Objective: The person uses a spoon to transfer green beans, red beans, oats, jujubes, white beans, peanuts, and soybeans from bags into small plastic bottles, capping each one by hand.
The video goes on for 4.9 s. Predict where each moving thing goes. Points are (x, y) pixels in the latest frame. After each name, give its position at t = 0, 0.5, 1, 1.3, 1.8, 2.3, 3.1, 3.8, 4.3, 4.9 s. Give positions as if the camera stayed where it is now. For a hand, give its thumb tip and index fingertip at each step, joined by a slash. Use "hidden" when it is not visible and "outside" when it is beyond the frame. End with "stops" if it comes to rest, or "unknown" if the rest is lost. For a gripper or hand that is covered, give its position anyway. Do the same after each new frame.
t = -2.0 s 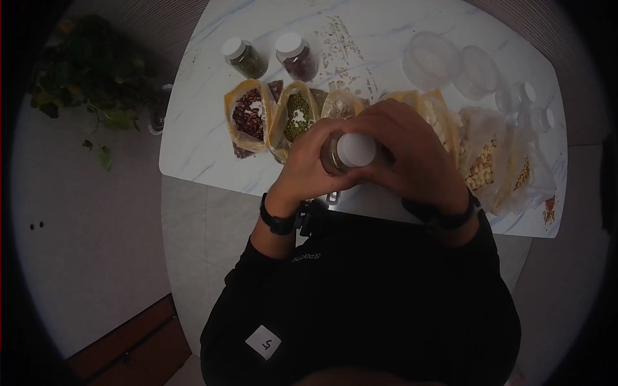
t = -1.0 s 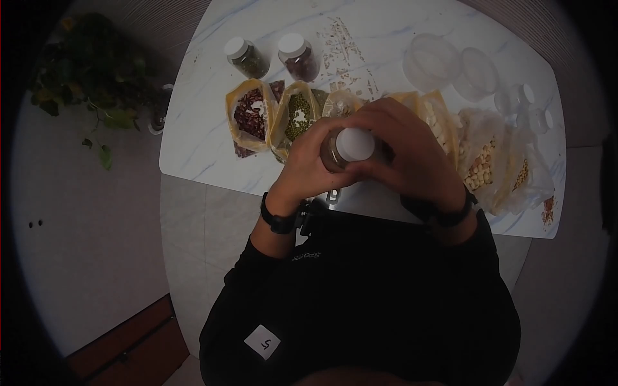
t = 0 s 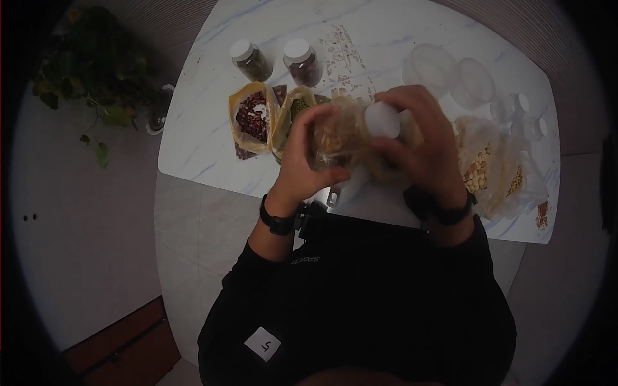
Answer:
small clear bottle of oats: (346, 133) (364, 65) (347, 73) stops
white bottle cap: (382, 121) (387, 54) (346, 59) stops
clear round plastic tub: (429, 71) (429, 71) (429, 71) (424, 75) (351, 171) (331, 237) (211, 173) (246, 148) (287, 148) (319, 143)
translucent round plastic lid: (434, 66) (434, 66) (434, 66) (427, 67) (416, 179) (361, 270) (241, 157) (280, 136) (329, 143) (355, 139)
metal measuring spoon: (335, 191) (335, 191) (335, 191) (335, 191) (335, 191) (335, 185) (335, 176) (338, 168) (428, 147) (428, 148)
left hand: (354, 173)/(330, 106) (310, 137)/(302, 115) (319, 135)/(313, 128) (323, 135)/(318, 129) (302, 190)/(307, 98) (274, 199)/(343, 119) (181, 189)/(232, 109) (206, 167)/(263, 101) (231, 163)/(302, 100) (258, 150)/(322, 105)
right hand: (374, 143)/(382, 97) (375, 73)/(394, 33) (371, 50)/(395, 18) (415, 86)/(428, 46) (378, 181)/(408, 45) (376, 256)/(379, 166) (351, 205)/(328, 201) (342, 180)/(331, 177) (431, 149)/(431, 147) (456, 144)/(440, 144)

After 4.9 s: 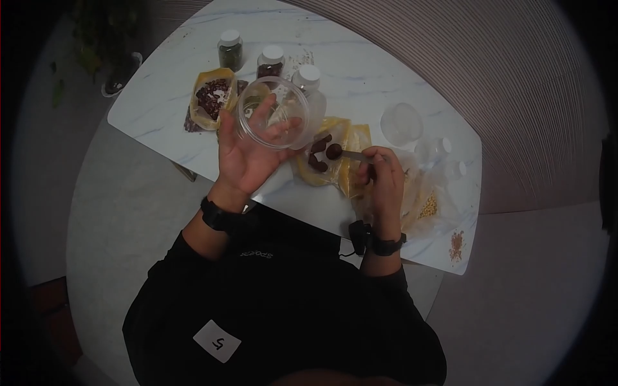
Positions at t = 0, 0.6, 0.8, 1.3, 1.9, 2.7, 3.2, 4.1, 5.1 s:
clear round plastic tub: (273, 113) (281, 118) (288, 118) (280, 115) (274, 113) (270, 108) (286, 112) (295, 116) (294, 117)
translucent round plastic lid: (301, 116) (307, 121) (313, 121) (306, 120) (301, 116) (300, 110) (309, 115) (317, 119) (317, 120)
metal measuring spoon: (352, 155) (365, 139) (346, 164) (355, 165) (361, 137) (356, 150) (334, 150) (337, 159) (331, 127)
left hand: (219, 111)/(277, 99) (221, 112)/(279, 101) (226, 111)/(284, 102) (222, 109)/(282, 100) (219, 111)/(275, 99) (214, 112)/(270, 94) (231, 111)/(274, 97) (239, 110)/(283, 97) (236, 113)/(283, 99)
right hand: (377, 155)/(364, 153) (384, 165)/(376, 153) (357, 171)/(352, 165) (382, 164)/(369, 160) (379, 153)/(371, 143) (383, 154)/(369, 149) (349, 158)/(346, 149) (352, 163)/(345, 157) (355, 156)/(355, 132)

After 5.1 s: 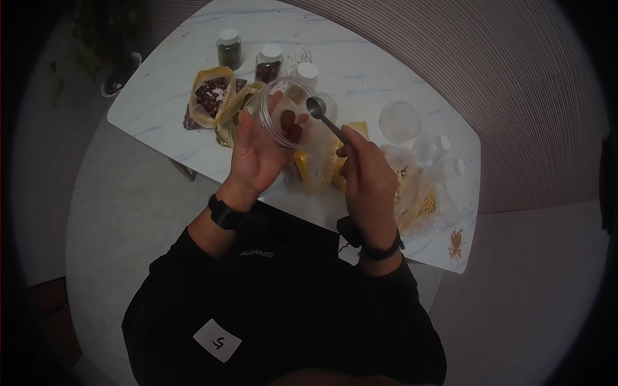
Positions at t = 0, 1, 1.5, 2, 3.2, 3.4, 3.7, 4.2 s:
clear round plastic tub: (292, 113) (266, 102) (262, 101) (282, 112) (270, 107) (275, 109) (267, 107) (265, 105)
translucent round plastic lid: (315, 116) (291, 112) (290, 109) (306, 116) (296, 115) (298, 119) (293, 113) (290, 112)
metal measuring spoon: (329, 124) (324, 142) (344, 149) (323, 117) (369, 147) (344, 126) (352, 121) (317, 156)
left hand: (234, 109)/(281, 96) (213, 110)/(270, 91) (210, 109)/(266, 92) (226, 113)/(275, 93) (216, 112)/(270, 92) (222, 111)/(277, 93) (213, 112)/(270, 92) (211, 111)/(269, 90)
right hand: (353, 152)/(352, 128) (337, 154)/(334, 141) (361, 157)/(350, 149) (343, 145)/(338, 120) (390, 160)/(379, 148) (361, 151)/(361, 127) (367, 148)/(366, 125) (326, 161)/(317, 151)

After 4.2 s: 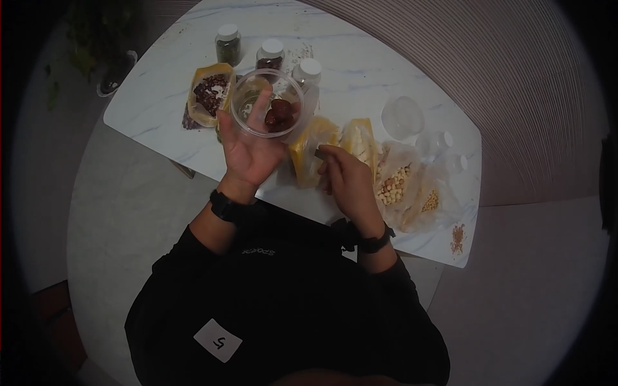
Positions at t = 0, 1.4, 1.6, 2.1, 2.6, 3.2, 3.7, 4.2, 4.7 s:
clear round plastic tub: (267, 103) (274, 114) (268, 109) (256, 105) (258, 102) (271, 114) (292, 137) (306, 134) (337, 155)
translucent round plastic lid: (294, 110) (305, 115) (298, 110) (289, 113) (290, 107) (309, 113) (319, 148) (367, 165) (368, 170)
metal measuring spoon: (322, 154) (331, 147) (345, 147) (340, 149) (332, 147) (325, 158) hidden hidden hidden
left hand: (212, 111)/(271, 88) (214, 117)/(277, 92) (207, 115)/(272, 90) (190, 119)/(265, 82) (193, 111)/(254, 80) (202, 116)/(277, 91) (213, 121)/(308, 108) (225, 124)/(305, 103) (324, 174)/(347, 118)
right hand: (331, 160)/(322, 149) (345, 165)/(341, 146) (357, 164)/(352, 147) (351, 166)/(346, 149) (350, 163)/(346, 149) (333, 165)/(333, 142) (286, 202)/(344, 112) (326, 205)/(412, 110) (322, 196)/(380, 122)

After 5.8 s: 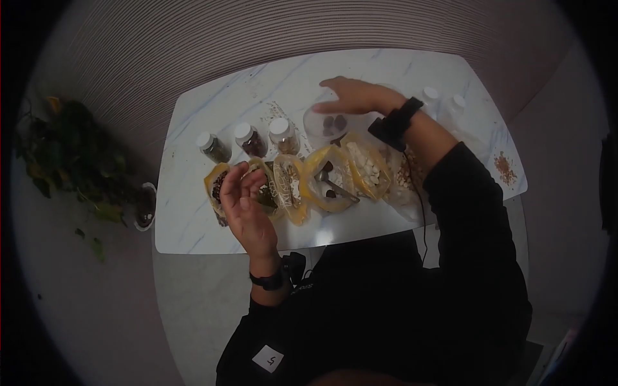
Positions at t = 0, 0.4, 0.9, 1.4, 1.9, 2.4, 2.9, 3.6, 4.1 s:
clear round plastic tub: (375, 107) (377, 104) (355, 76) (314, 184) (284, 198) (250, 179) (275, 170) (299, 163) (316, 154)
translucent round plastic lid: (378, 101) (380, 98) (374, 73) (342, 183) (364, 178) (282, 173) (299, 165) (328, 161) (343, 154)
metal measuring spoon: (337, 187) (337, 187) (337, 187) (337, 187) (337, 186) (338, 185) (328, 180) (388, 161) (385, 165)
left hand: (243, 196)/(235, 167) (264, 191)/(259, 168) (304, 176)/(299, 142) (331, 214)/(303, 138) (234, 198)/(301, 150) (212, 203)/(261, 145) (237, 186)/(277, 146) (256, 172)/(302, 139) (273, 160)/(317, 134)
right hand: (319, 114)/(326, 83) (378, 124)/(369, 87) (372, 101)/(369, 41) (344, 218)/(338, 151) (360, 225)/(357, 133) (351, 206)/(357, 192) (334, 189)/(329, 178) (399, 161)/(396, 157) (401, 159)/(392, 159)

